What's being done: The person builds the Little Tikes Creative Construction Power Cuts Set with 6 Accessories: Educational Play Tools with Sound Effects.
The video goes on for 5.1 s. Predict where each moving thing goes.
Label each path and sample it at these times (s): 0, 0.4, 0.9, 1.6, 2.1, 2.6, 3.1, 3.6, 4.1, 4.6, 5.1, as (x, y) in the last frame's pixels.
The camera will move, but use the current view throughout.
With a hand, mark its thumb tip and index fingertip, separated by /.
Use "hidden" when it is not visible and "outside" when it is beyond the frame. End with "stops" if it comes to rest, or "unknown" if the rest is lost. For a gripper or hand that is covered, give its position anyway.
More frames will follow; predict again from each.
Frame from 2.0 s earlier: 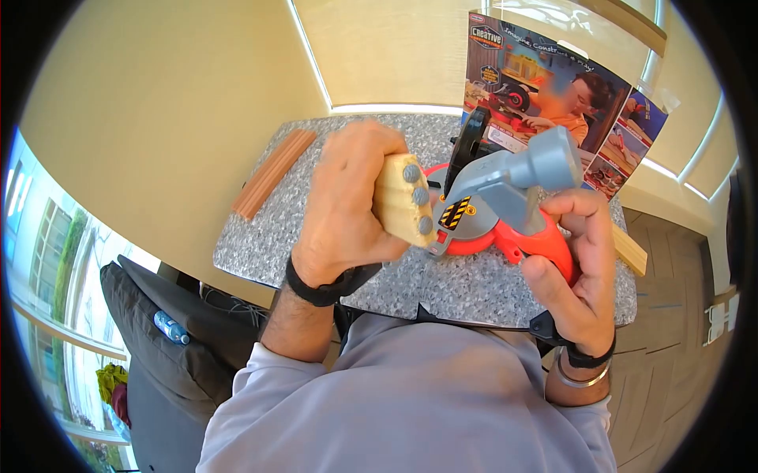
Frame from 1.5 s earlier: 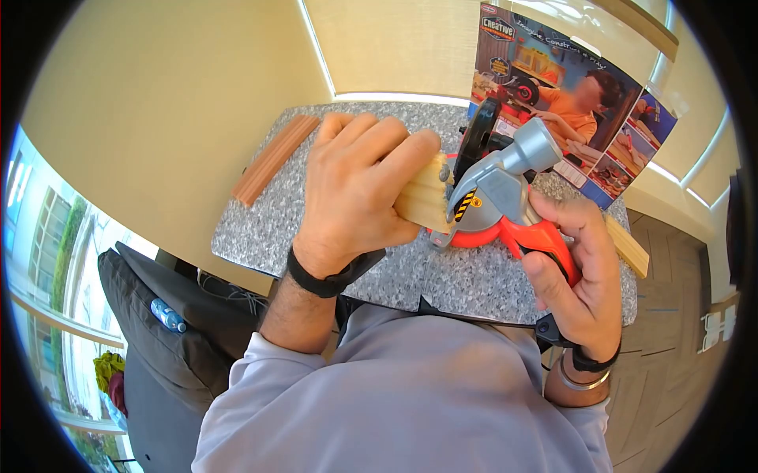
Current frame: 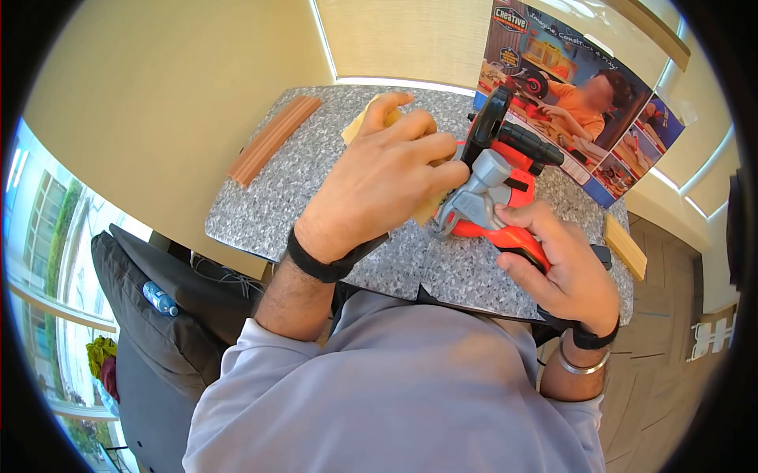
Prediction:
toy claw hammer with gray head and red-black handle: (497, 225) (459, 214) (443, 220) (456, 214) (500, 188) (422, 196) (421, 187) (520, 229) (491, 287) (492, 275) (485, 259)
yellow foam wood block with nail holes: (397, 160) (384, 149) (375, 163) (372, 156) (427, 185) (351, 125) (344, 123) (389, 166) (424, 227) (421, 220) (420, 212)
gray plastic toy nail: hidden hidden hidden hidden hidden hidden hidden (411, 160) (454, 221) (448, 208) (441, 200)
gray plastic toy nail: hidden hidden hidden hidden hidden (362, 102) (354, 99) (412, 138) hidden hidden hidden
left hand: (427, 186)/(443, 174) (405, 169)/(424, 156) (391, 184)/(421, 174) (373, 159)/(402, 143) (418, 195)/(444, 159) (361, 143)/(352, 94) (348, 138)/(336, 95) (394, 158)/(415, 118) (399, 224)/(447, 197) (399, 219)/(433, 187) (398, 216)/(431, 185)
right hand: (501, 261)/(505, 216) (461, 239)/(460, 200) (456, 241)/(448, 213) (459, 233)/(461, 202) (459, 214)/(472, 190) (420, 220)/(432, 198) (413, 217)/(429, 196) (514, 258)/(529, 205) (508, 315)/(517, 252) (506, 301)/(522, 237) (499, 285)/(518, 220)

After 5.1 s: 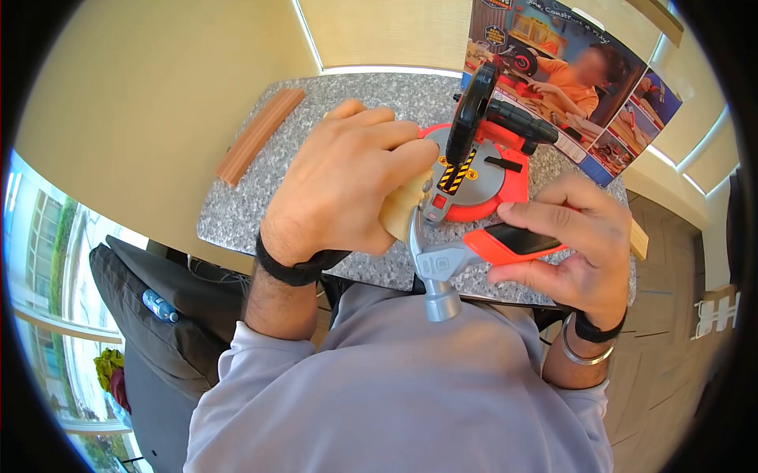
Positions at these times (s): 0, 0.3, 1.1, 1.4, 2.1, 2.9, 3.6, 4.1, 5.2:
toy claw hammer with gray head and red-black handle: (476, 248) (469, 228) (479, 238) (487, 221) (476, 205) (496, 179) (551, 145) (556, 150) (580, 179)
yellow foam wood block with nail holes: (404, 201) (396, 180) (403, 188) (408, 185) (392, 162) (405, 162) (403, 187) (389, 188) (379, 126)
gray plastic toy nail: (426, 187) (419, 175) (426, 170) (429, 164) (414, 148) hidden hidden hidden hidden
gray plastic toy nail: hidden (416, 158) hidden hidden (409, 132) hidden hidden hidden (360, 140)
left hand: (382, 206)/(414, 172) (384, 179)/(404, 145) (384, 183)/(405, 149) (397, 188)/(417, 149) (388, 167)/(385, 129) (402, 163)/(434, 101) (420, 192)/(418, 172) (432, 189)/(429, 173) (387, 133)/(369, 105)
right hand: (493, 276)/(509, 205) (485, 261)/(511, 187) (493, 275)/(512, 205) (502, 257)/(530, 180) (484, 238)/(528, 169) (494, 207)/(544, 152) (549, 173)/(594, 135) (562, 180)/(603, 139) (576, 226)/(655, 166)

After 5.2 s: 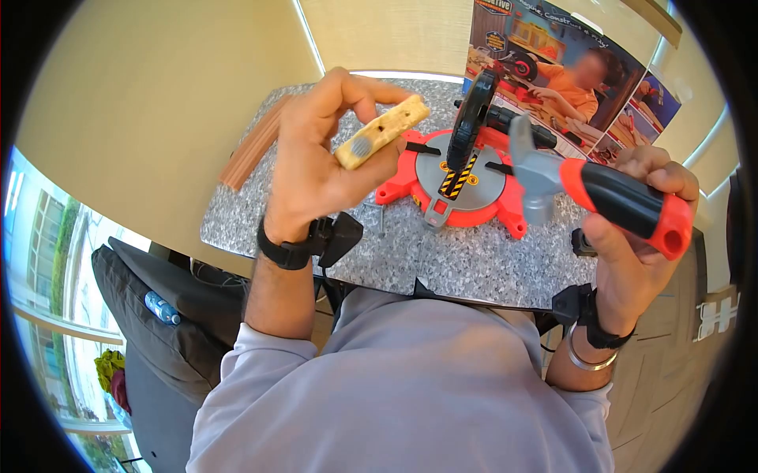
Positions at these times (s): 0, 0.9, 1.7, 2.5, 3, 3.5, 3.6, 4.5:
toy claw hammer with gray head and red-black handle: (577, 183) (590, 255) (568, 256) (560, 251) (570, 233) (594, 226) (568, 240) (571, 187)
yellow foam wood block with nail holes: (380, 132) (500, 235) (500, 250) (494, 259) (495, 256) (482, 211) (483, 213) (391, 128)
gray plastic toy nail: (361, 147) (515, 254) (502, 270) (499, 274) (508, 275) (505, 230) (501, 235) hidden
left hand: (388, 140)/(370, 112) (489, 248)/(486, 204) (475, 254)/(493, 215) (471, 261)/(489, 220) (471, 258)/(489, 219) (473, 230)/(470, 190) (474, 233)/(469, 193) (458, 156)/(411, 126)
right hand: (574, 230)/(652, 169) (626, 423)/(596, 361) (663, 353)/(607, 338) (680, 287)/(622, 310) (675, 200)/(645, 245) (616, 220)/(597, 185) (507, 238)/(524, 204) (546, 186)/(545, 176)

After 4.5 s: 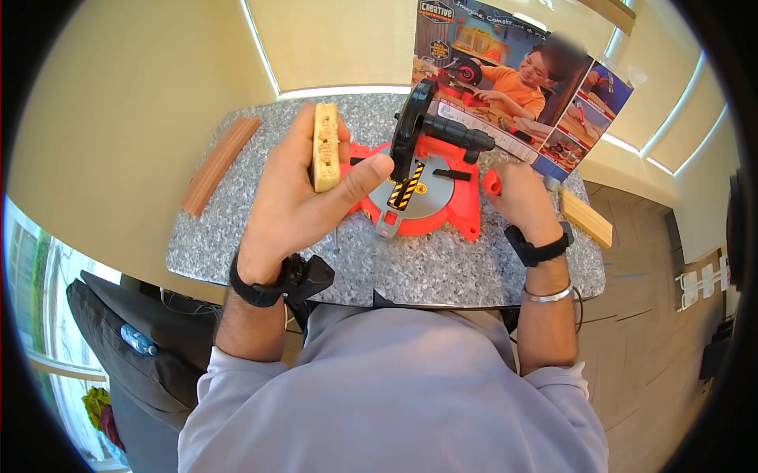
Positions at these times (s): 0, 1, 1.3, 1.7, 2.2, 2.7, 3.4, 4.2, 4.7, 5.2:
yellow foam wood block with nail holes: (326, 148) (329, 174) (365, 227) (371, 213) (395, 186) (406, 186) stops
left hand: (390, 168)/(346, 144) (343, 181)/(327, 106) (365, 253)/(375, 156) (376, 211)/(365, 173) (381, 176)/(379, 145) (386, 203)/(387, 167) (379, 207)/(375, 149) (380, 202)/(373, 154) (382, 203)/(374, 153) (383, 200)/(379, 157)
right hand: (496, 186)/(494, 176) (486, 189)/(481, 166) (460, 228)/(472, 202) (447, 228)/(467, 198) (429, 213)/(435, 183) (432, 207)/(436, 179) (406, 212)/(447, 162) (403, 219)/(451, 157) (415, 222)/(450, 159) unknown

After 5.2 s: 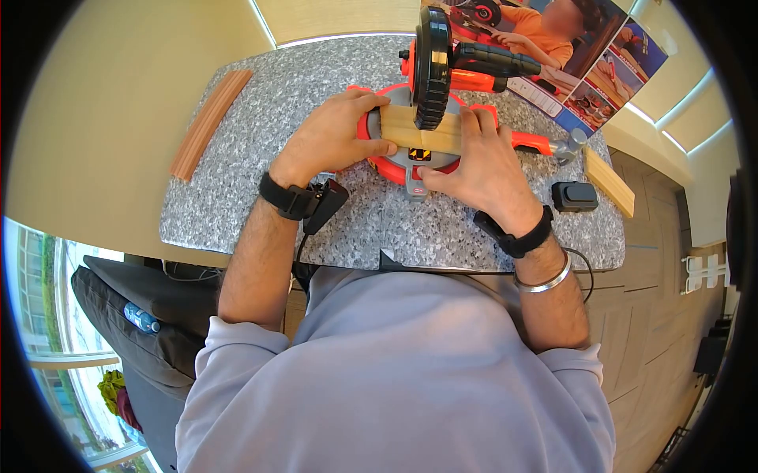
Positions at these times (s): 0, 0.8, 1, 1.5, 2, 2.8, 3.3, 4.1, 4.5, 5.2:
yellow foam wood block with nail holes: (422, 130) (423, 131) (423, 130) (426, 130) (427, 130) (403, 125) (402, 126) (414, 124) (414, 136) (419, 134)
red and black toy miter saw: (426, 122) (427, 123) (428, 122) (428, 122) (428, 122) (412, 131) (420, 132) (421, 129) (422, 127) (432, 123)

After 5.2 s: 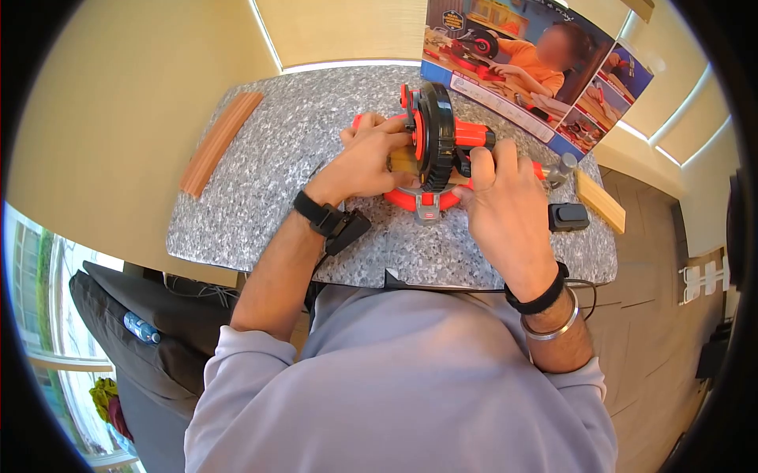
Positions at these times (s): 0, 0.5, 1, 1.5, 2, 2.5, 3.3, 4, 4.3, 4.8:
yellow foam wood block with nail holes: (420, 163) (428, 195) (434, 196) (410, 159) (414, 157) (415, 165) (435, 200) (432, 184) (433, 175) (416, 155)
red and black toy miter saw: (434, 154) (431, 152) (432, 138) (422, 151) (420, 160) (423, 157) (424, 157) (422, 154) stops
left hand: (407, 185)/(412, 144) (409, 218)/(412, 173) (408, 225)/(415, 175) (410, 181)/(406, 136) (410, 178)/(405, 135) (407, 179)/(405, 138) (407, 217)/(415, 171) (410, 201)/(406, 163) (407, 187)/(402, 156) (403, 169)/(397, 141)
right hand: (463, 189)/(479, 158) (464, 186)/(479, 155) (477, 114)/(491, 95) (460, 168)/(486, 150) (468, 203)/(479, 170) (480, 179)/(484, 164) (485, 173)/(488, 158) (479, 170)/(482, 157) (478, 167)/(483, 155) (486, 163)/(484, 152)

